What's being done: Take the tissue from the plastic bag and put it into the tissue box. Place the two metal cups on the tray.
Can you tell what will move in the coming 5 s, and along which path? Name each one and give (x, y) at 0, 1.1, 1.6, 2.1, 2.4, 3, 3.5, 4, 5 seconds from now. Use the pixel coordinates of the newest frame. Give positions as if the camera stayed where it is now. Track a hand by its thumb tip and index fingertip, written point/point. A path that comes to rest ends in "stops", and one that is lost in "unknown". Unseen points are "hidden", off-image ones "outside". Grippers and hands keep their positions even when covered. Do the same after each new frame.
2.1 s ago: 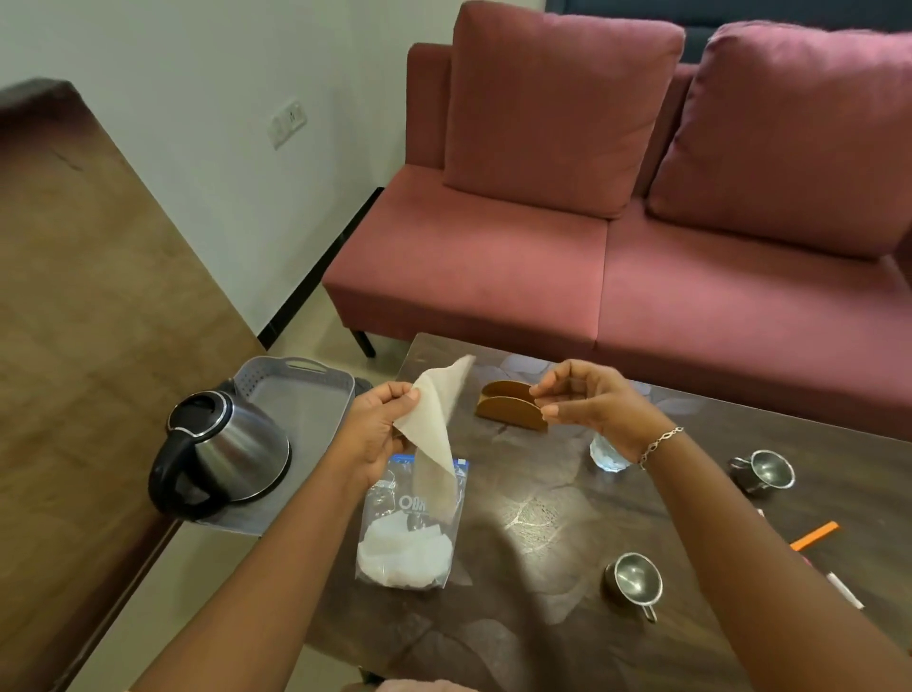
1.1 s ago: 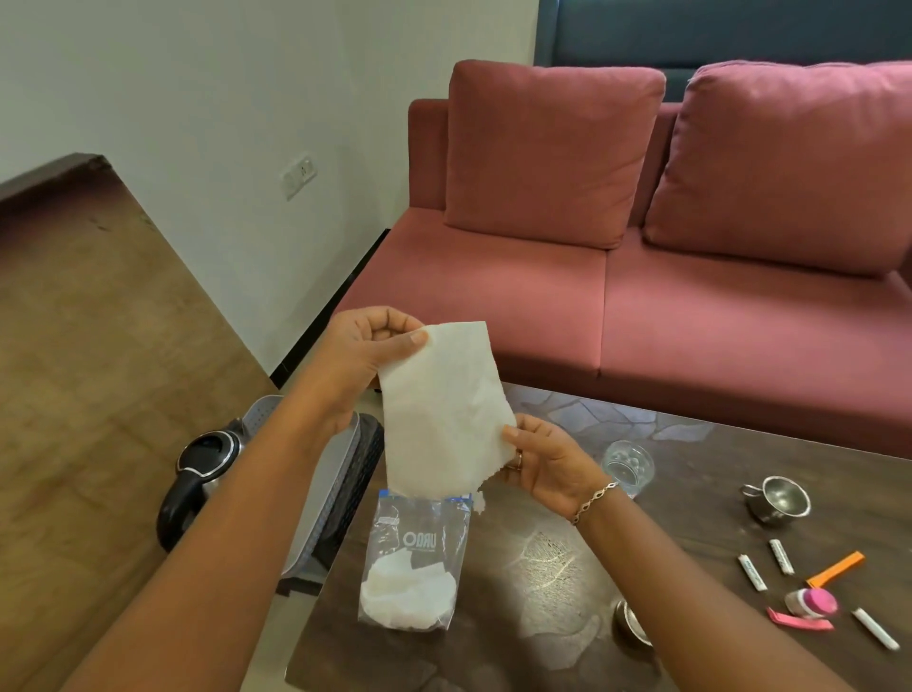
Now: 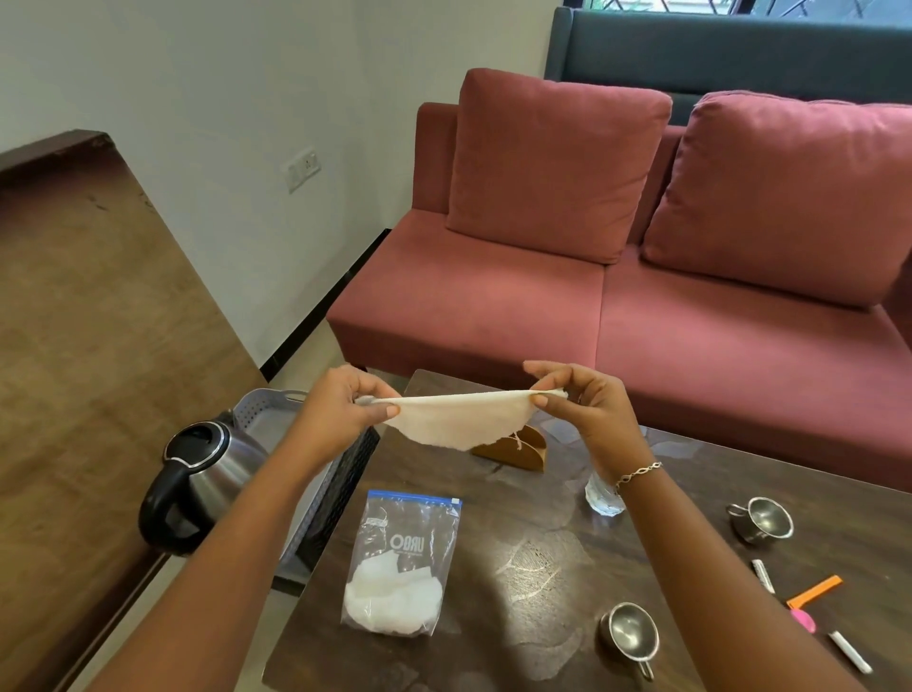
white paper tissue: (459, 417) (475, 428) (497, 406) (501, 428) (498, 440) (506, 437) stops
small metal cup: (628, 634) (628, 634) (628, 634) (628, 634) (628, 634) (628, 634) (628, 634) (628, 634) (617, 610)
left hand: (393, 407)/(400, 401) (448, 403)/(451, 389) (454, 441)/(432, 381) (465, 462)/(468, 409) (449, 476)/(454, 431) (477, 528)/(480, 477) (572, 599)/(566, 577) (660, 685)/(642, 676) (607, 638)/(619, 645)
right hand: (532, 400)/(535, 393) (486, 446)/(485, 417) (532, 400)/(527, 402) (527, 413)/(520, 413) (512, 423)/(511, 423) (578, 474)/(572, 455) (740, 599)/(732, 569) (730, 559)/(735, 542) (737, 534)/(728, 528)

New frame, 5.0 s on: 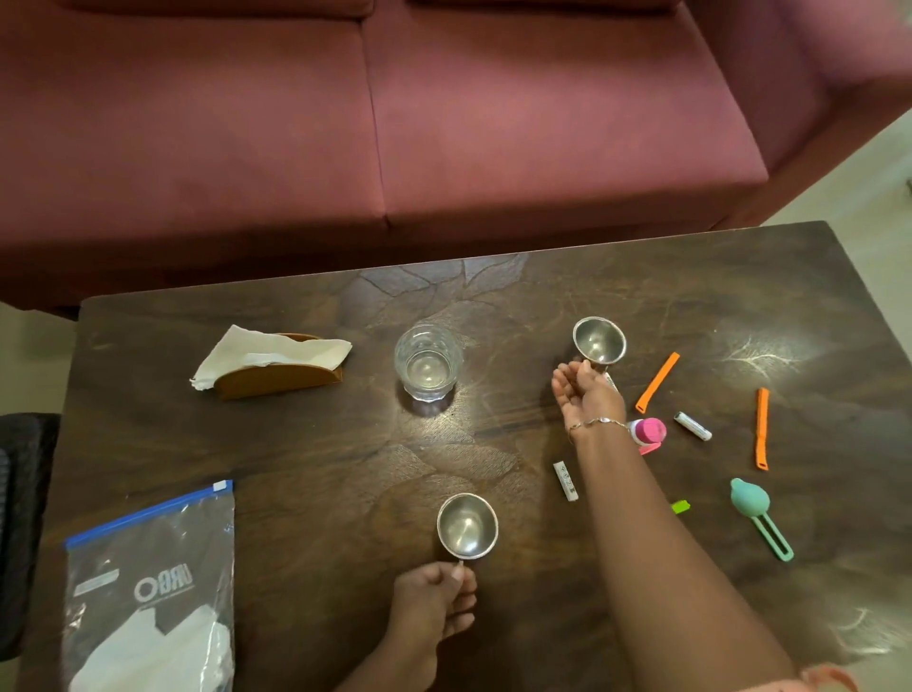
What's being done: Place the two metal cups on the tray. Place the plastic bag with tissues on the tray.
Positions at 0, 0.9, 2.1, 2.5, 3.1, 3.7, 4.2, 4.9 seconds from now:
small metal cup: (467, 525) outside outside outside outside stops
small metal cup: (598, 342) outside outside outside outside stops
clear zip bag with tissues: (154, 599) (154, 599) (154, 599) (154, 599) (154, 599) (154, 599) (152, 617) outside
left hand: (460, 572)/(474, 579) outside outside outside outside outside/(147, 649) (205, 691)/(172, 623) outside
right hand: (581, 364)/(570, 364) outside outside outside (88, 485)/(69, 489) (209, 623)/(218, 626) (216, 625)/(211, 625) (17, 631)/(5, 612)

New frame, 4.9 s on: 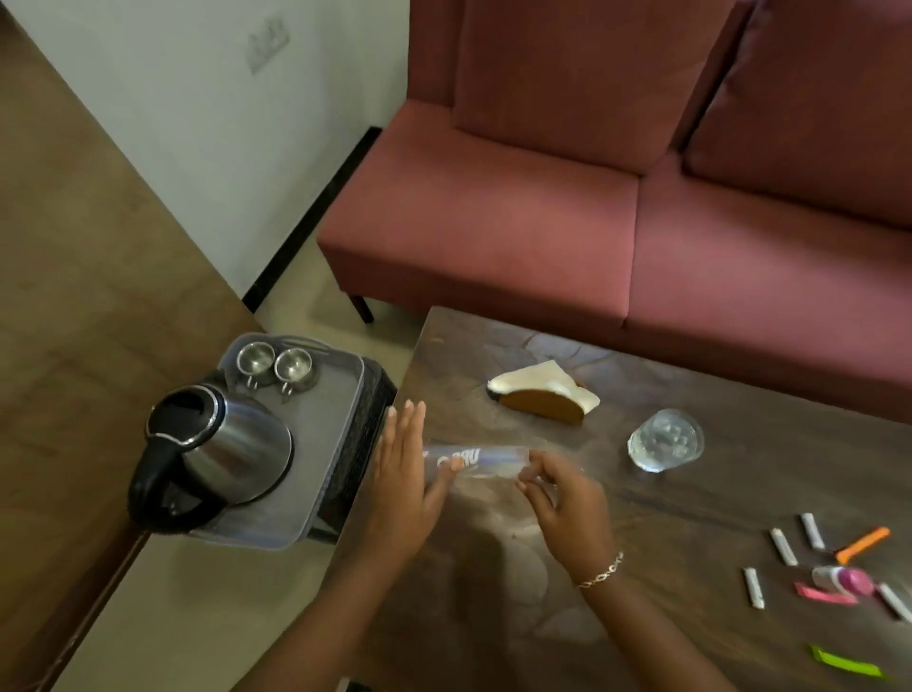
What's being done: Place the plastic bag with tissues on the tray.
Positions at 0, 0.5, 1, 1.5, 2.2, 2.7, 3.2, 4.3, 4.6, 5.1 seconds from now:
clear zip bag with tissues: (477, 462) (534, 434) (659, 452) (720, 378) (801, 318) (904, 274) outside (646, 295) (452, 311) (219, 311)
left hand: (461, 449)/(423, 393) (544, 301)/(555, 347) (702, 276)/(719, 278) (903, 204)/(838, 189) (908, 98)/(814, 115) (767, 79)/(742, 84) (722, 129)/(725, 136) (497, 174)/(497, 174) (354, 239)/(348, 240) (198, 302)/(191, 293)
right hand: (523, 480)/(524, 468) (655, 434)/(672, 467) (823, 366)/(778, 294) (865, 163)/outside outside outside outside (731, 225)/(751, 224) (544, 275)/(571, 284) (316, 321)/(324, 324)

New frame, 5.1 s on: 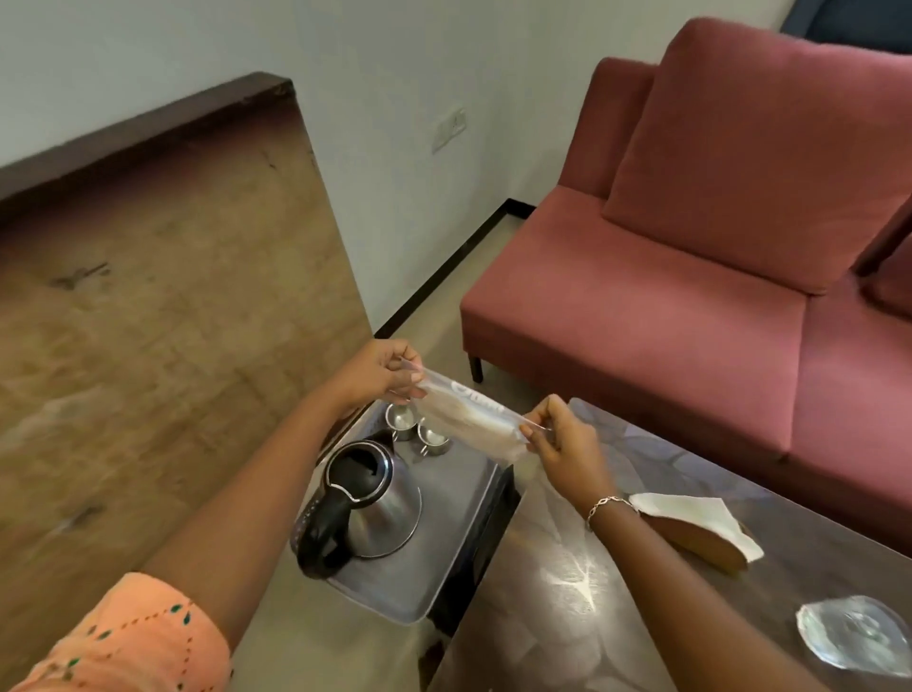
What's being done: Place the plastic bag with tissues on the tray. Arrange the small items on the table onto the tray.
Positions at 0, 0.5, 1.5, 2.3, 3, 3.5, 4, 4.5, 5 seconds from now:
clear zip bag with tissues: (467, 414) (406, 420) (395, 444) stops
white battery: hidden hidden hidden outside outside outside outside outside (543, 575)
white battery: hidden hidden hidden outside outside outside outside outside (617, 600)
left hand: (416, 379)/(418, 374) (366, 395)/(365, 391) (340, 427)/(358, 420) (693, 608)/(662, 532) outside outside outside outside (541, 581)/(545, 557)
right hand: (523, 423)/(532, 428) (439, 428)/(443, 429) (424, 460)/(433, 442) (703, 642)/(723, 577) outside outside outside outside (630, 612)/(616, 581)

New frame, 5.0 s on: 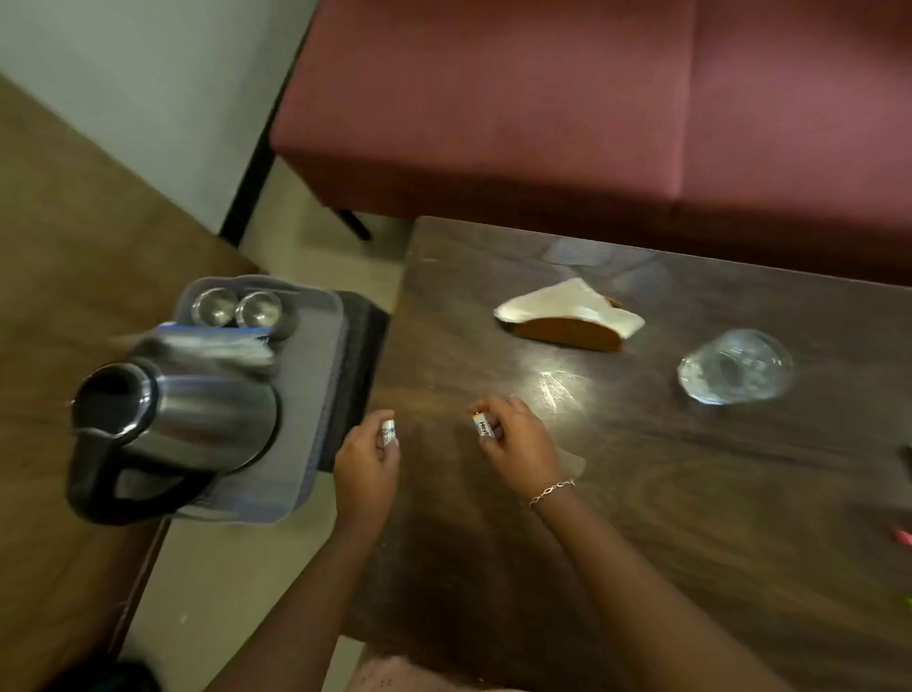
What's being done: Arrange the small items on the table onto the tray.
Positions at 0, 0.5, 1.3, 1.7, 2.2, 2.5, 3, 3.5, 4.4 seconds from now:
white battery: (388, 432) (246, 476) (282, 453) (298, 443) (305, 386) (308, 357) (319, 347) (326, 322) (319, 336)
white battery: (483, 425) (277, 454) (306, 477) (317, 427) (331, 363) (331, 363) (330, 344) (330, 314) (315, 320)
left hand: (388, 438)/(390, 412) (248, 478)/(246, 471) (270, 477)/(270, 473) (310, 437)/(295, 445) (322, 353)/(308, 363) (313, 363)/(305, 358) (333, 355)/(316, 349) (326, 339)/(320, 328) (313, 330)/(294, 318)
right hand: (487, 436)/(471, 409) (270, 452)/(261, 444) (290, 456)/(288, 457) (318, 415)/(305, 407) (381, 438)/(369, 429) (381, 442)/(367, 432) (371, 415)/(359, 406) (341, 337)/(331, 332) (403, 371)/(397, 323)

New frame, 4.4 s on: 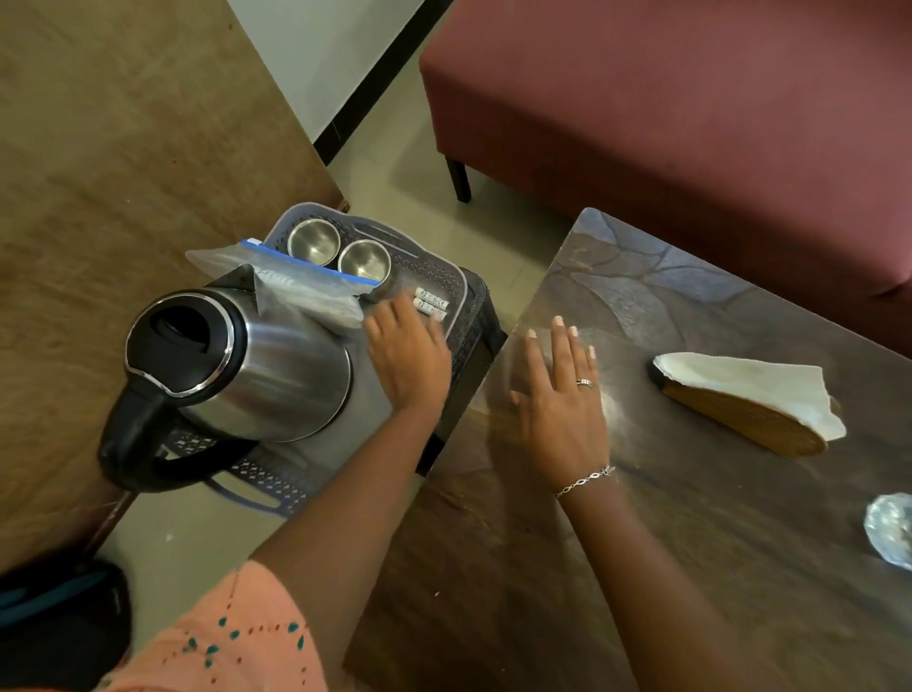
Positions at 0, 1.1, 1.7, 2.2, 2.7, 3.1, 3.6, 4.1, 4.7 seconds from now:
white battery: hidden outside outside outside (524, 463) (390, 365) (413, 341) (422, 329) (422, 329)
white battery: hidden outside outside outside (621, 464) (404, 302) (420, 305) (432, 298) (432, 298)
left hand: (429, 314)/(408, 291) outside outside outside (490, 430)/(487, 433) (388, 361)/(391, 361) (410, 355)/(409, 349) (415, 348)/(414, 335) (532, 410)/(504, 361)
right hand: (521, 397)/(535, 339) outside outside outside (604, 475)/(602, 452) (422, 326)/(409, 314) (430, 302)/(418, 295) (488, 302)/(478, 282) (634, 454)/(640, 398)

